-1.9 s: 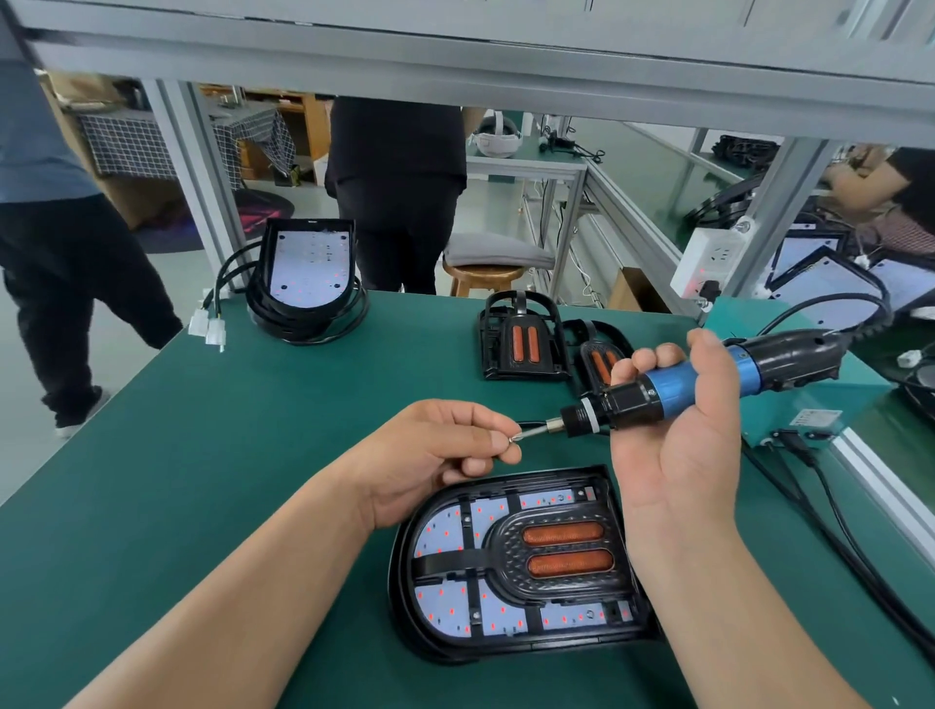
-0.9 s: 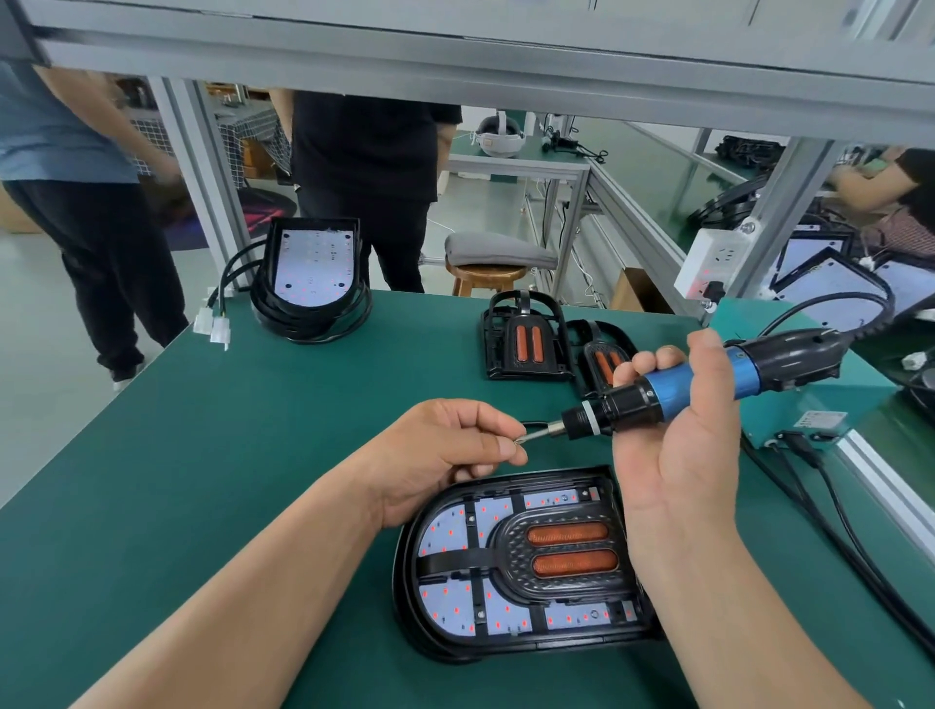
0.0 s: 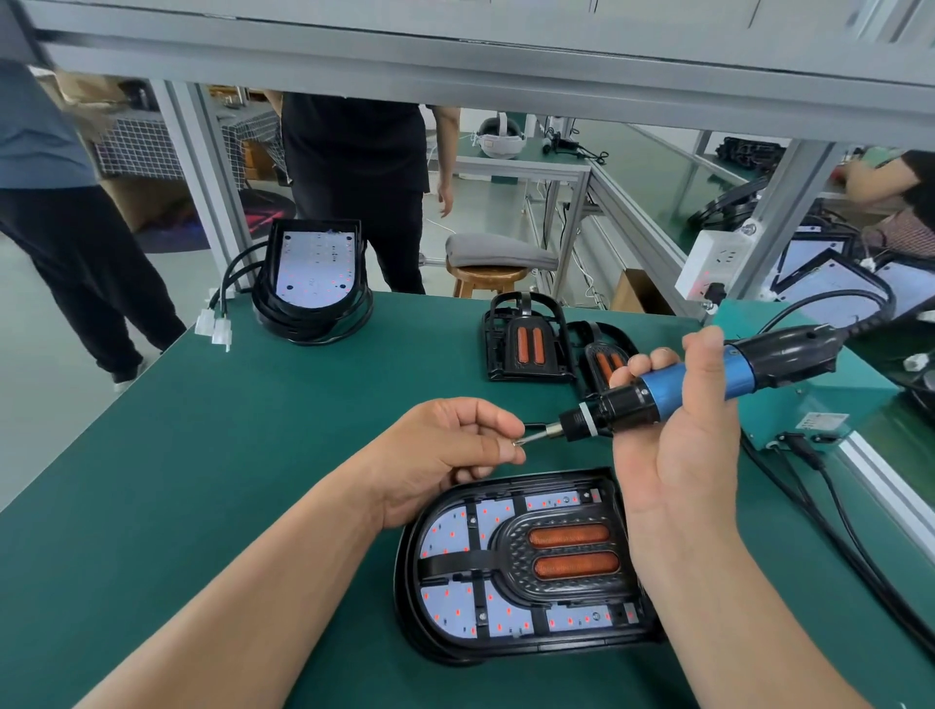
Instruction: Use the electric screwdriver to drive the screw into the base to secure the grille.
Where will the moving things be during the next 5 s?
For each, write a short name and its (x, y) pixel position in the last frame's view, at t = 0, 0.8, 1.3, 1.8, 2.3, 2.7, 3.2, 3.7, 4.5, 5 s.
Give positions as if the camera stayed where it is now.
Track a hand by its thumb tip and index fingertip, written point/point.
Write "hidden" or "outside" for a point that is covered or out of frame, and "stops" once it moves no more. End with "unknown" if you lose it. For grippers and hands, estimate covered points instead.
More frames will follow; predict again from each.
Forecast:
blue and black electric screwdriver: (669, 389) (709, 388) (807, 419) (797, 430) (758, 436) (770, 422) (772, 434) (766, 446) outside (830, 424)
black LED device with orange-striped grille: (520, 564) (520, 564) (516, 549) (496, 515) stops
small silver screw: (519, 443) (543, 432) (600, 496) (605, 543) (593, 544) (593, 549) (593, 556) (594, 559) hidden hidden
left hand: (513, 458)/(517, 436) (511, 460)/(525, 461) (504, 487)/(520, 479) (482, 455)/(495, 448) (482, 455)/(495, 448) (486, 457)/(497, 451) (492, 456)/(499, 451) (493, 453)/(502, 448) (498, 459)/(506, 455) (492, 460)/(506, 458)
right hand: (706, 330)/(683, 344) (718, 336)/(715, 347) (815, 365)/(806, 367) (788, 376)/(779, 360) (732, 384)/(734, 358) (715, 406)/(721, 363) (693, 430)/(709, 396) (687, 443)/(670, 388) outside/(929, 360) (780, 412)/(788, 415)

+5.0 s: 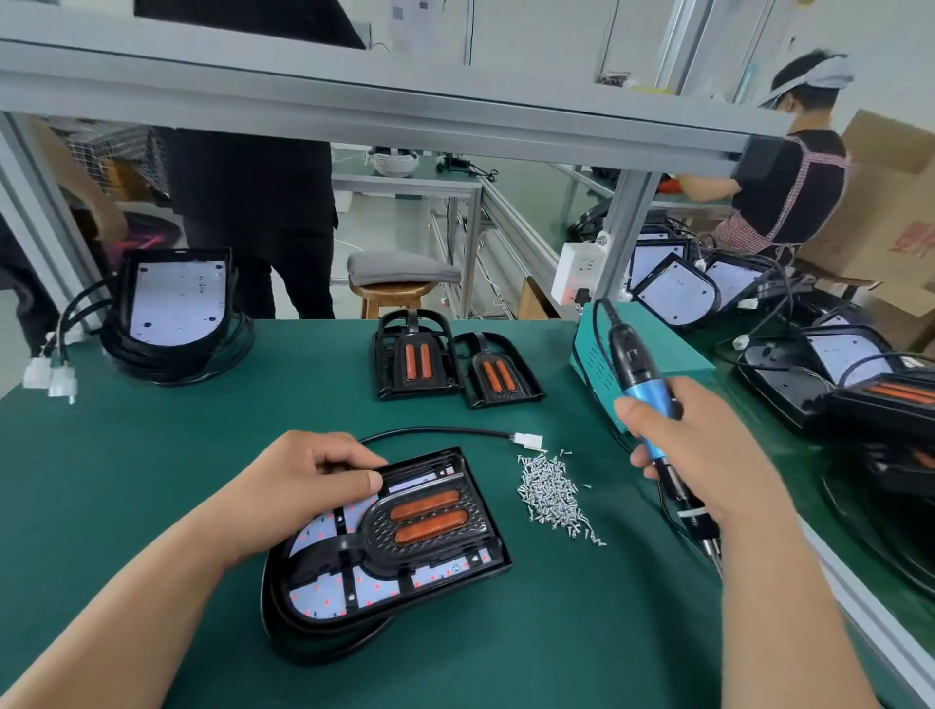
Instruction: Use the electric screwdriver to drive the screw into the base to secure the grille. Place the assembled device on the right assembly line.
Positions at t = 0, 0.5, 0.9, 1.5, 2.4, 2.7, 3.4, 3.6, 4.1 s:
blue and black electric screwdriver: (652, 406) (604, 429) (605, 435) stops
black LED device with orange-striped grille: (390, 537) (388, 537) (393, 542) (393, 542) (391, 450) (399, 450) (419, 446) (444, 434) (646, 328)
left hand: (376, 481)/(390, 477) (375, 478)/(388, 473) (316, 426)/(348, 416) (368, 441)/(381, 461) (345, 412)/(326, 444) (344, 414)/(334, 447) (355, 410)/(330, 455) (332, 427)/(362, 429) (321, 446)/(353, 418)
right hand: (621, 400)/(631, 401) (591, 447)/(622, 448) (592, 441)/(618, 423) (500, 435)/(490, 421) (494, 415)/(482, 420) (475, 421)/(450, 424) (459, 422)/(450, 407) (488, 407)/(479, 374) (685, 346)/(681, 310)

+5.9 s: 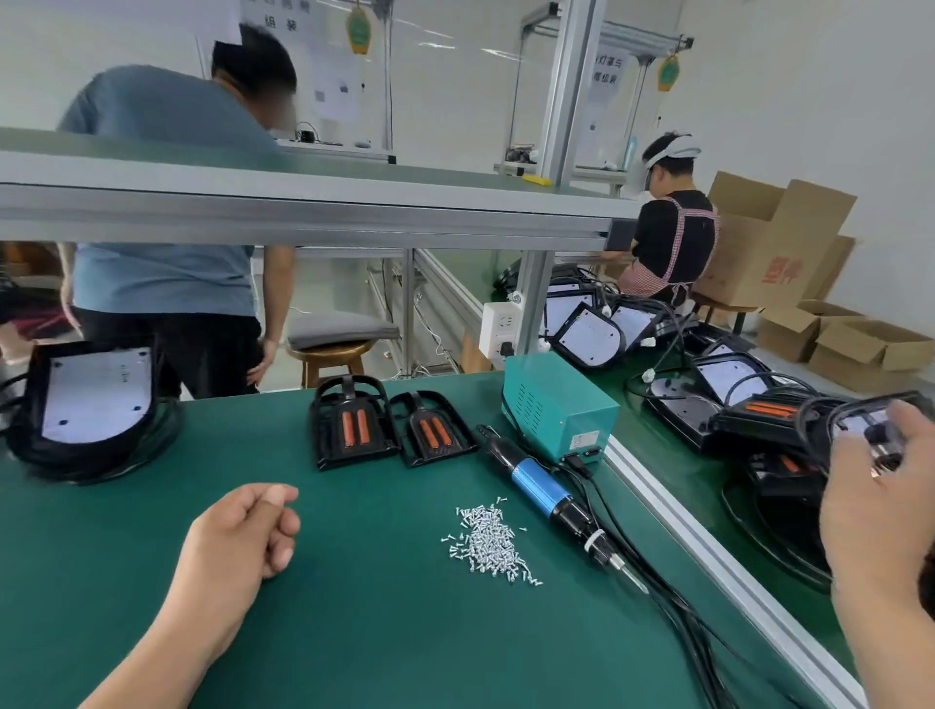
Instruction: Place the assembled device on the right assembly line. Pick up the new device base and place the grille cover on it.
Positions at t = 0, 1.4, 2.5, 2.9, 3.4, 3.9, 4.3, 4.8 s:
black base with white LED board and cable: (96, 395) (96, 395) (209, 347) (269, 362) (284, 569) (309, 613) stops
left hand: (276, 496)/(296, 500) (209, 493)/(231, 481) (189, 486)/(215, 492) (146, 481)/(184, 490) (176, 482)/(200, 511) (273, 501)/(274, 539) (293, 501)/(303, 536) (280, 491)/(293, 526)
right hand: (858, 448)/(891, 420) (143, 392)/(171, 420) (244, 388)/(232, 398) (288, 409)/(268, 410) (271, 670)/(279, 619) unknown

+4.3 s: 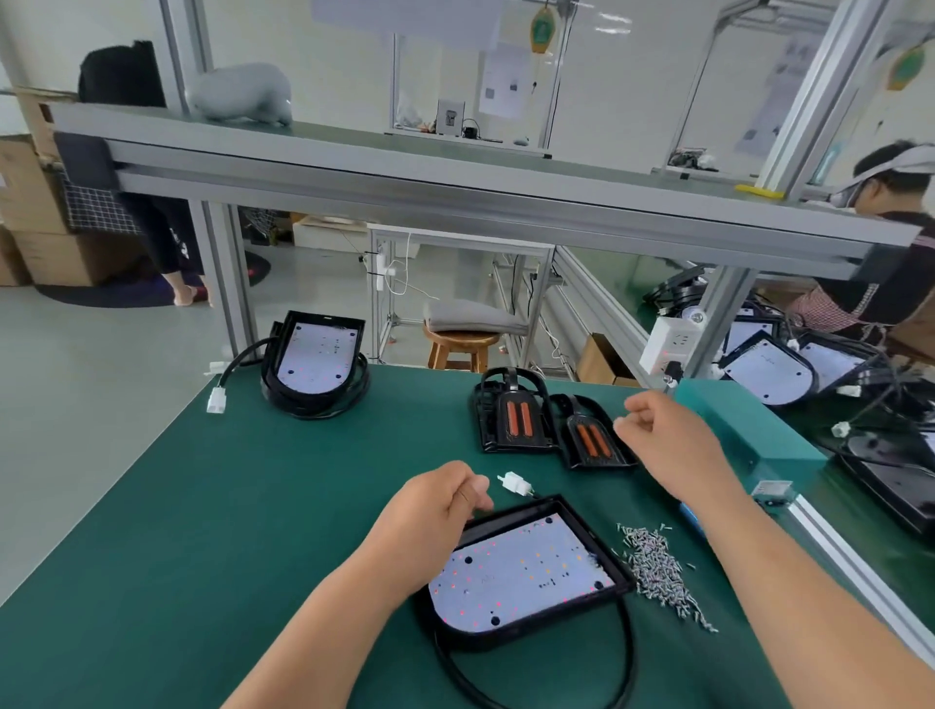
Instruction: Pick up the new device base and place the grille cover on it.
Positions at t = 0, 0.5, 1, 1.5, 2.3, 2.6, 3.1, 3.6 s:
black grille cover with orange stripes: (590, 436) (579, 425) (598, 435) (535, 575) (542, 588) (535, 590) (520, 588) (509, 589)
left hand: (478, 474)/(482, 509) (467, 462)/(473, 497) (465, 461)/(475, 496) (467, 462)/(467, 500) (483, 475)/(476, 516) (485, 478)/(479, 516) (479, 467)/(485, 504) (496, 463)/(499, 479)
right hand: (615, 423)/(620, 412) (583, 449)/(610, 440) (628, 479)/(606, 432) (598, 576)/(547, 536) (584, 614)/(539, 539) (572, 618)/(531, 541) (552, 629)/(521, 541) (538, 609)/(522, 558)

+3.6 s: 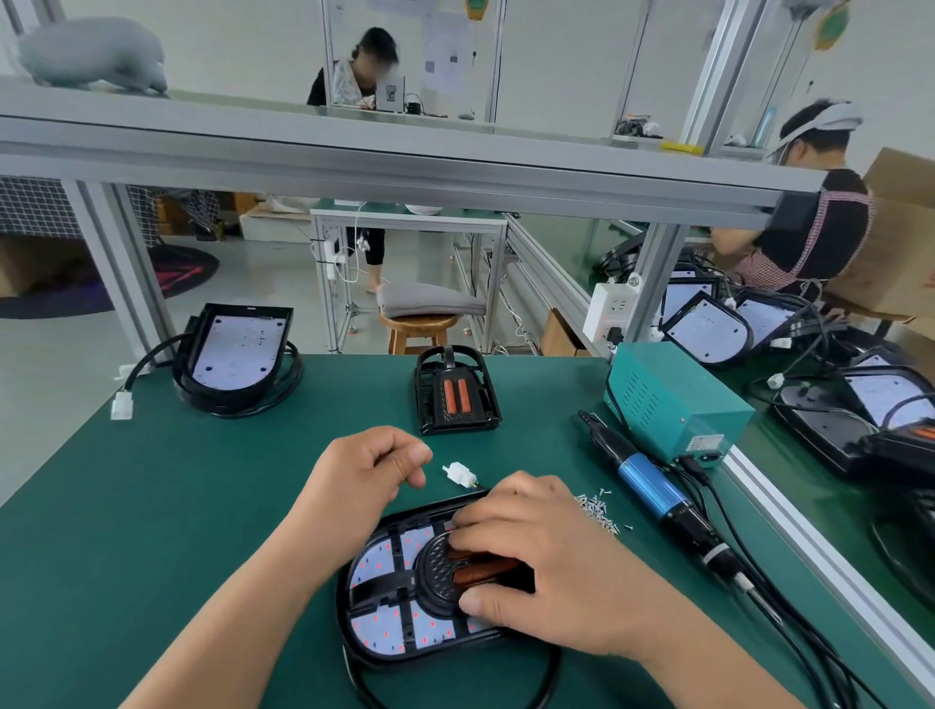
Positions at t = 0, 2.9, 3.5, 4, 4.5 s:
black grille cover with orange stripes: (450, 572) (517, 554) stops

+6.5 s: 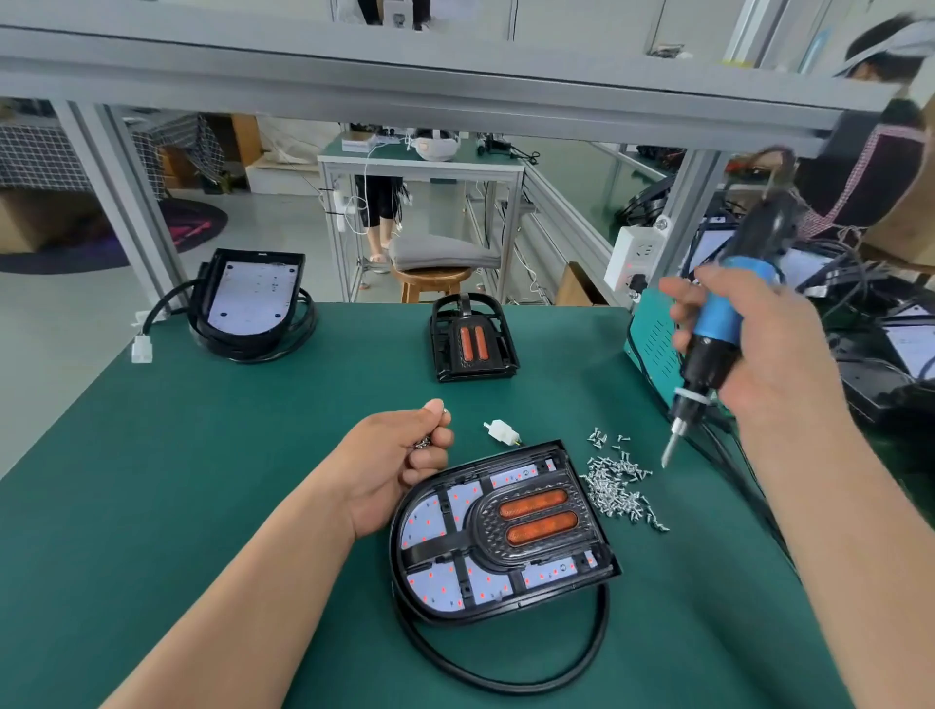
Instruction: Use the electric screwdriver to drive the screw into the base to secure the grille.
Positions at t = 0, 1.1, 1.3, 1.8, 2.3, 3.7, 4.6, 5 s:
blue and black electric screwdriver: (723, 314) (620, 379) (609, 380) (611, 380) (612, 381) (631, 379) (672, 366) (650, 369)
black grille cover with orange stripes: (517, 525) (517, 525) (517, 525) (517, 525) (517, 525) (517, 525) (515, 504) (516, 503)
handful of small silver screws: (424, 441) (451, 450) (452, 449) hidden hidden hidden hidden hidden
small silver screw: hidden (468, 430) (466, 432) (469, 434) (470, 434) (482, 431) (545, 458) (541, 461)
left hand: (443, 409)/(445, 423) (460, 436)/(464, 443) (460, 439)/(464, 444) (463, 442)/(467, 439) (464, 442)/(468, 439) (467, 427)/(476, 449) (484, 466)/(480, 474) (495, 470)/(485, 475)
right hand: (696, 277)/(702, 279) (621, 331)/(623, 333) (608, 331)/(614, 338) (610, 333)/(613, 336) (609, 331)/(613, 337) (633, 334)/(630, 343) (660, 320)/(658, 308) (630, 326)/(629, 306)

